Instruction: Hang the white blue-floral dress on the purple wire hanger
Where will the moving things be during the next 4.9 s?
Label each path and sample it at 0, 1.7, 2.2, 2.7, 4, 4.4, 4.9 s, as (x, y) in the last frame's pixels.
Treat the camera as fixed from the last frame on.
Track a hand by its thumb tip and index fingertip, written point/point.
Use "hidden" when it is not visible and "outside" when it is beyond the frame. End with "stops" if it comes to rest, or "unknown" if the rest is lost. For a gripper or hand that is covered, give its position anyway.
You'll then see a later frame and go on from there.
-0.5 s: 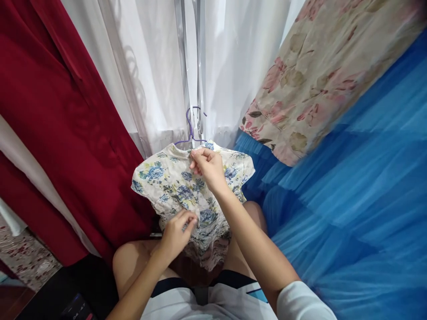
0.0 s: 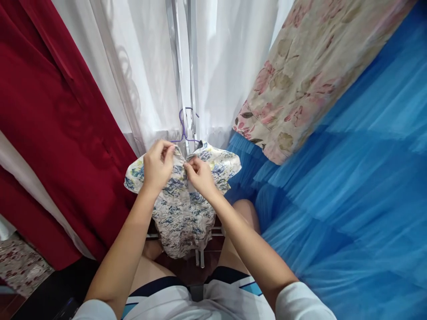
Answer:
white blue-floral dress: (183, 200) (191, 209) (188, 187) (196, 199) (188, 207) (188, 206) (194, 212)
purple wire hanger: (184, 139) (184, 139) (184, 139) (184, 139) (207, 142) (192, 146) (197, 140)
left hand: (170, 148)/(171, 149) (164, 202)/(163, 202) (143, 150)/(147, 150) (158, 155)/(158, 155) (144, 177)/(169, 183) (175, 227)/(171, 217) (182, 254)/(179, 243)
right hand: (185, 166)/(190, 172) (205, 151)/(204, 150) (208, 152)/(205, 150) (243, 161)/(231, 170) (228, 179)/(235, 153) (228, 178)/(221, 144) (206, 226)/(208, 229)

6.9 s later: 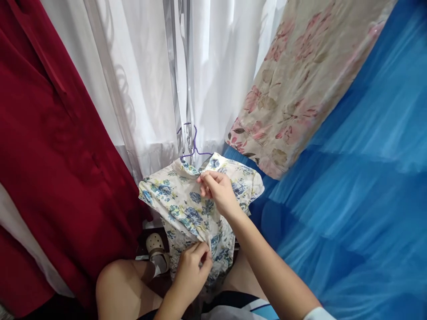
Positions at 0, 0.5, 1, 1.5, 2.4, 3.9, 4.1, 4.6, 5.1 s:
white blue-floral dress: (199, 216) (204, 212) (203, 196) (211, 205) (218, 205) (218, 277) (200, 272) (190, 225) (192, 218)
left hand: (205, 254)/(209, 261) (194, 190)/(198, 180) (156, 159)/(156, 158) (161, 204)/(160, 205) (201, 214)/(206, 213) (194, 251)/(185, 253) (162, 264)/(159, 256) (147, 183)/(150, 182) (162, 195)/(164, 179)
right hand: (202, 174)/(198, 183) (207, 187)/(205, 196) (205, 202)/(208, 209) (218, 221)/(218, 230) (226, 218)/(227, 228) (235, 270)/(236, 272) (227, 254)/(225, 256) (225, 186)/(226, 189) (230, 165)/(229, 169)

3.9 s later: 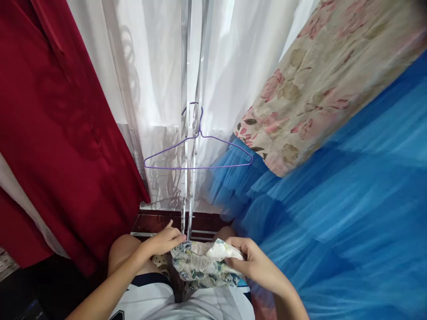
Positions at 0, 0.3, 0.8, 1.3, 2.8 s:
white blue-floral dress: (206, 265) (188, 257) (183, 211) (187, 205) (189, 209)
purple wire hanger: (199, 149) (199, 149) (199, 149) (199, 149) (199, 139)
left hand: (185, 237)/(176, 238) (152, 244)/(150, 236) (145, 164)/(147, 163) (157, 177)/(162, 161) (125, 151)/(140, 147)
right hand: (224, 262)/(224, 263) (218, 245)/(216, 246) (226, 177)/(227, 181) (235, 157)/(234, 161) (259, 165)/(233, 167)

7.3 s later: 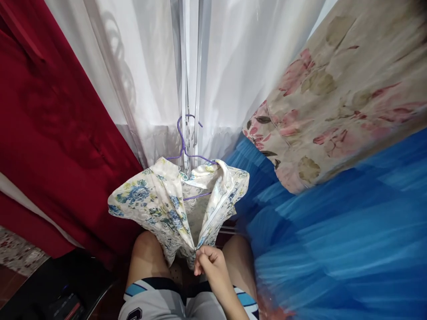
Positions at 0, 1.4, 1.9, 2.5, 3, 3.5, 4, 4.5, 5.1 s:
white blue-floral dress: (183, 216) (184, 208) (181, 207) (177, 228) (178, 237) (175, 260) (177, 223) (187, 280) (211, 260)
right hand: (197, 251)/(199, 270) (194, 236)/(197, 250) (197, 240)/(199, 256) (188, 269)/(187, 283) (183, 204)/(181, 212) (180, 197)/(178, 209) (183, 228)/(186, 241) (187, 281)/(189, 256) (250, 195)/(252, 198)

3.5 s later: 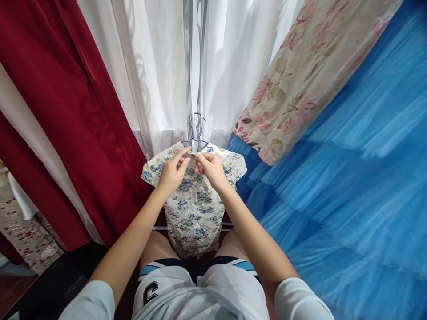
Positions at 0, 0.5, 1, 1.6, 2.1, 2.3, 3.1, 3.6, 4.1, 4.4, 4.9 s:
white blue-floral dress: (195, 198) (191, 187) (202, 222) (218, 207) (196, 195) (194, 190) (197, 190) (146, 225) (193, 189) (193, 194) (192, 195)
purple wire hanger: (193, 140) (193, 140) (193, 140) (193, 140) (193, 140) (193, 140) (193, 140) (150, 162) (216, 139) (204, 139) (205, 140)
left hand: (189, 164)/(192, 158) (133, 152)/(138, 158) (203, 188)/(206, 192) (201, 199)/(203, 199) (165, 189)/(167, 190) (152, 177)/(152, 175) (170, 142)/(164, 148) (183, 144)/(180, 159) unknown
right hand: (196, 157)/(196, 166) (196, 188)/(199, 197) (201, 228)/(200, 214) (240, 161)/(241, 163) (212, 150)/(209, 148) (213, 150)/(211, 150) (232, 145)/(230, 152) (193, 199)/(192, 160) (240, 168)/(247, 157) (236, 167)/(238, 149) (209, 206)/(209, 209)

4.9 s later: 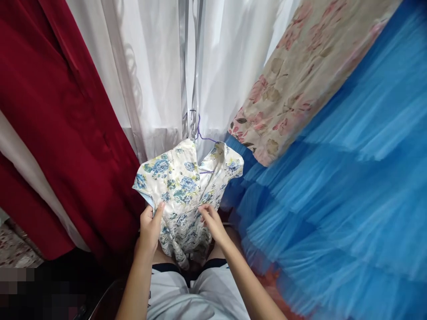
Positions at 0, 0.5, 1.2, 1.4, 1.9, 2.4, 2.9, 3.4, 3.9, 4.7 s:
white blue-floral dress: (186, 197) (184, 195) (197, 192) (195, 191) (194, 197) (198, 190) (194, 195) (199, 184) (214, 205) (207, 235)
left hand: (164, 205)/(164, 201) (158, 207)/(151, 199) (204, 229)/(207, 228) (204, 231)/(209, 224) (192, 158)/(193, 148) (193, 146)/(193, 150) (194, 151)/(194, 155) (145, 152)/(146, 156) (198, 183)/(199, 187) (174, 229)/(170, 231)
right hand: (204, 209)/(204, 212) (200, 214)/(201, 223) (207, 178)/(205, 183) (206, 152)/(204, 156) (208, 152)/(204, 157) (205, 165)/(204, 173) (198, 153)/(198, 164) (199, 179)/(203, 188) (228, 200)/(231, 209) (222, 210)/(223, 214)

